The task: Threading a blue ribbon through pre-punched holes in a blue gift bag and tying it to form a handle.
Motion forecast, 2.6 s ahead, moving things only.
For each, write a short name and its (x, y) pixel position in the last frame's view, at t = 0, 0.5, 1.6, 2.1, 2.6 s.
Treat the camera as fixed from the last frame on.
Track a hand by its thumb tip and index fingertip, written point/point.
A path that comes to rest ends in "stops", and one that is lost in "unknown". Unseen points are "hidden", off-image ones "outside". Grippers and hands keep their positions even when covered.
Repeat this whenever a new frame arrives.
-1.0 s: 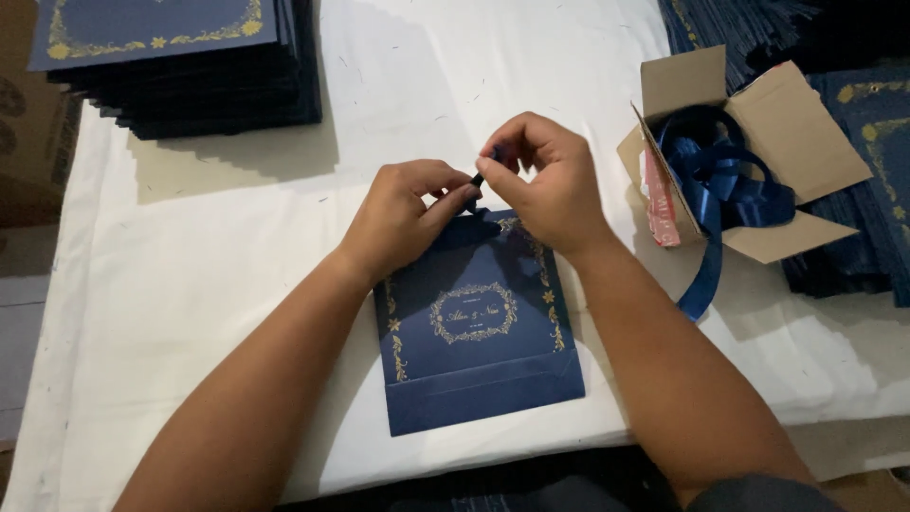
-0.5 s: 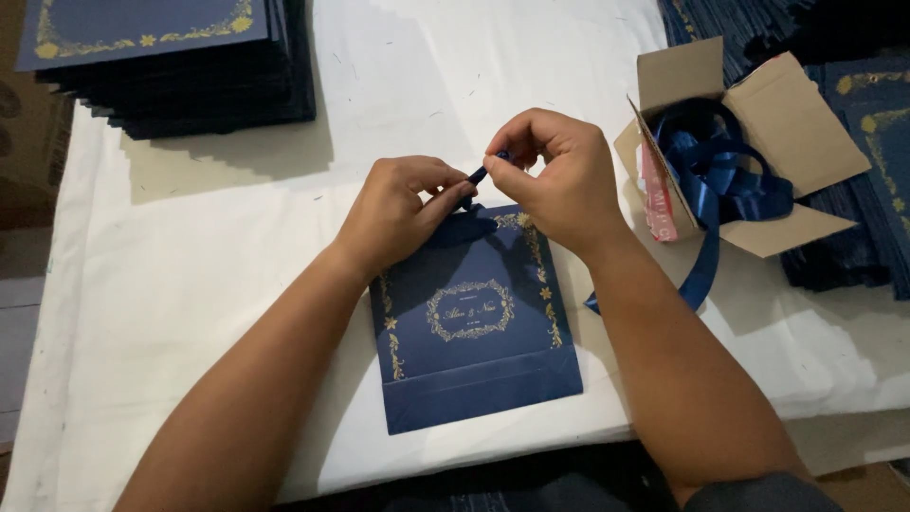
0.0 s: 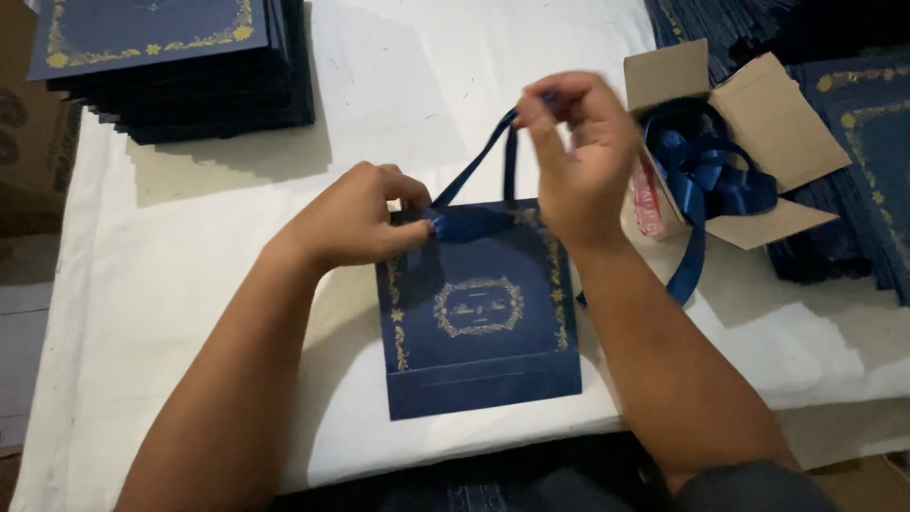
navy gift bag with gold print: (478, 310) (570, 361) (558, 353) (564, 313) (529, 288)
blue satin ribbon handle: (483, 164) (656, 266) (563, 345) (556, 293) (484, 237)
left hand: (430, 221)/(421, 231) (516, 433)/(485, 418) (514, 388)/(519, 354) (478, 290)/(472, 256) (431, 240)/(437, 232)
right hand: (527, 103)/(534, 98) (746, 291)/(744, 187) (607, 388)/(624, 344) (686, 301)/(758, 186) (731, 296)/(683, 228)

